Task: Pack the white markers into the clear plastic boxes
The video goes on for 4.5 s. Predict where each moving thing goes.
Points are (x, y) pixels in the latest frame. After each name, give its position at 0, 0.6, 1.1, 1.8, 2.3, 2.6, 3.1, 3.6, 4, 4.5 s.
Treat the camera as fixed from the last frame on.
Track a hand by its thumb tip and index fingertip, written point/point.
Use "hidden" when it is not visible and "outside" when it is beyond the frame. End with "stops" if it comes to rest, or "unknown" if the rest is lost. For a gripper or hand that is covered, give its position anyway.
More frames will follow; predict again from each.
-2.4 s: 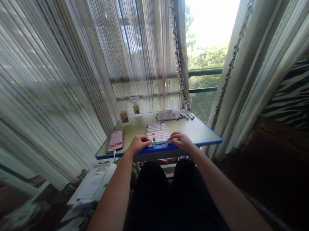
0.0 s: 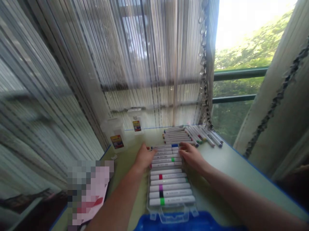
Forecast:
flat clear marker case: (168, 175) (172, 172) (173, 172) (181, 188) (179, 180) (176, 174) (178, 187) (187, 202) (202, 201) (190, 184)
left hand: (156, 150)/(150, 144) (159, 150)/(154, 140) (162, 158)/(159, 152) (165, 175)/(162, 173) (163, 169)/(162, 164) (165, 164)/(163, 157) (165, 172)/(161, 171) (159, 175)/(149, 184) (167, 171)/(163, 171) (167, 156)/(168, 159)
right hand: (179, 151)/(177, 144) (179, 151)/(176, 145) (181, 151)/(180, 143) (197, 170)/(195, 164) (192, 160)/(187, 142) (186, 152)/(182, 138) (187, 164)/(180, 158) outside outside (203, 158)/(218, 176)

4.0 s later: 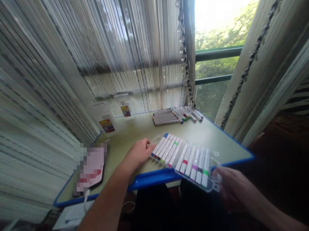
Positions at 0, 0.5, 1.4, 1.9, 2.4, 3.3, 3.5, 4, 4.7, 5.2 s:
flat clear marker case: (182, 160) (172, 149) (161, 150) (156, 150) (158, 149) (142, 143) (143, 143) (143, 144) (144, 145) (149, 138)
left hand: (155, 145)/(152, 146) (154, 132)/(155, 135) (149, 144)/(149, 141) (144, 141)/(140, 145) (144, 141)/(139, 146) (128, 146)/(126, 134) (129, 146)/(127, 136) (132, 144)/(126, 137) (134, 142)/(128, 141) (153, 148)/(133, 132)
right hand: (215, 170)/(215, 183) (181, 126)/(192, 138) (157, 141)/(158, 133) (154, 134)/(158, 133) (158, 132)/(160, 137) (152, 139)/(152, 131) (152, 139)/(152, 131) (152, 141)/(151, 133) (153, 142)/(153, 134) (153, 136)/(155, 131)

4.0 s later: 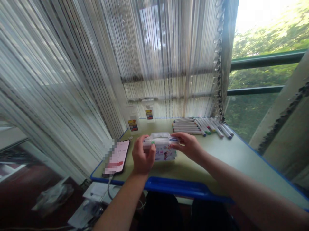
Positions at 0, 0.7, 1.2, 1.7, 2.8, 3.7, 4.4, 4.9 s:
flat clear marker case: (161, 147) (161, 148) (166, 142) (153, 139) (170, 108) (113, 96) (138, 129) (139, 128)
wide clear plastic box: (132, 120) (132, 120) (132, 120) (132, 120) (154, 120) stops
narrow clear plastic box: (149, 110) (149, 110) (149, 110) (149, 110) (149, 110) (149, 110) (146, 111) (144, 98)
left hand: (151, 144)/(147, 137) (153, 143)/(148, 141) (169, 153)/(154, 134) (141, 140)/(143, 132) (146, 117)/(138, 110) (109, 98)/(109, 97) (137, 125)/(136, 124) (131, 131)/(126, 130)
right hand: (170, 146)/(170, 138) (170, 148)/(171, 140) (171, 141)/(173, 137) (159, 139)/(162, 123) (179, 106)/(168, 105) (145, 98)/(146, 99) (148, 110)/(146, 103) (146, 97)/(147, 88)

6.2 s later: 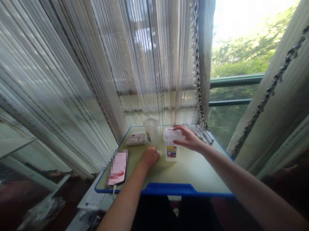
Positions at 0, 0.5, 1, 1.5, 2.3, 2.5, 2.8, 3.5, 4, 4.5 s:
narrow clear plastic box: (172, 144) (175, 143) (184, 145) (183, 142) (182, 145) (177, 142) (176, 142) (179, 144) (178, 142) (178, 141)
left hand: (158, 153)/(158, 152) (173, 139)/(169, 127) (188, 147)/(175, 128) (186, 142)/(172, 124) (182, 141)/(170, 129) (178, 140)/(167, 128) (178, 146)/(167, 129) (180, 147)/(170, 129) stops
right hand: (174, 141)/(173, 132) (177, 134)/(175, 129) (190, 118)/(187, 126) (191, 121)/(185, 131) (201, 140)/(203, 138) (200, 138)/(202, 137) (198, 135)/(200, 135) (199, 141)/(201, 140) (213, 129)/(210, 131) (223, 129)/(221, 130)

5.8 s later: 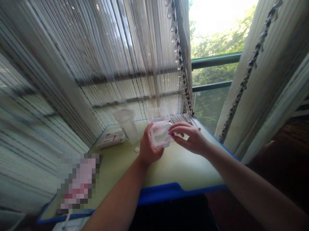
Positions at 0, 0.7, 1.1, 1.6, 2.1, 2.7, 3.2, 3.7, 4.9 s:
white marker with purple ends: (193, 125) (193, 125) (193, 125) (193, 125) (195, 126) (192, 132) (192, 135) hidden hidden
left hand: (166, 143)/(152, 124) (164, 142)/(152, 123) (165, 142)/(152, 123) (164, 140)/(151, 122) (160, 142)/(153, 125) (159, 143)/(151, 127) (161, 144)/(151, 127) (161, 143)/(151, 128) (163, 144)/(154, 129)
right hand: (173, 137)/(169, 136) (176, 136)/(169, 137) (174, 137)/(170, 137) (189, 124)/(188, 120) (193, 128)/(193, 126) (189, 131)/(193, 130) (192, 128)/(196, 130) (200, 136)/(193, 132) (163, 151)/(162, 145)

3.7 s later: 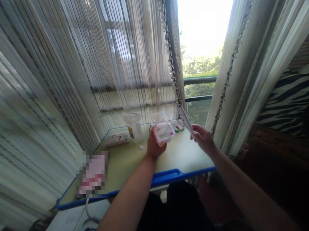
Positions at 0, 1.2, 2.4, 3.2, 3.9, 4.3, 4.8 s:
white marker with purple ends: (186, 123) (169, 136) (165, 139) stops
white marker with brown ends: (190, 128) (190, 128) (190, 128) (188, 124) (192, 126) (199, 131) (191, 140)
right hand: (192, 131)/(188, 129) (167, 140)/(166, 137) (166, 141)/(167, 139) (187, 123)/(187, 121) (197, 132)/(194, 132) (193, 142)/(192, 140) (184, 141)/(181, 142)

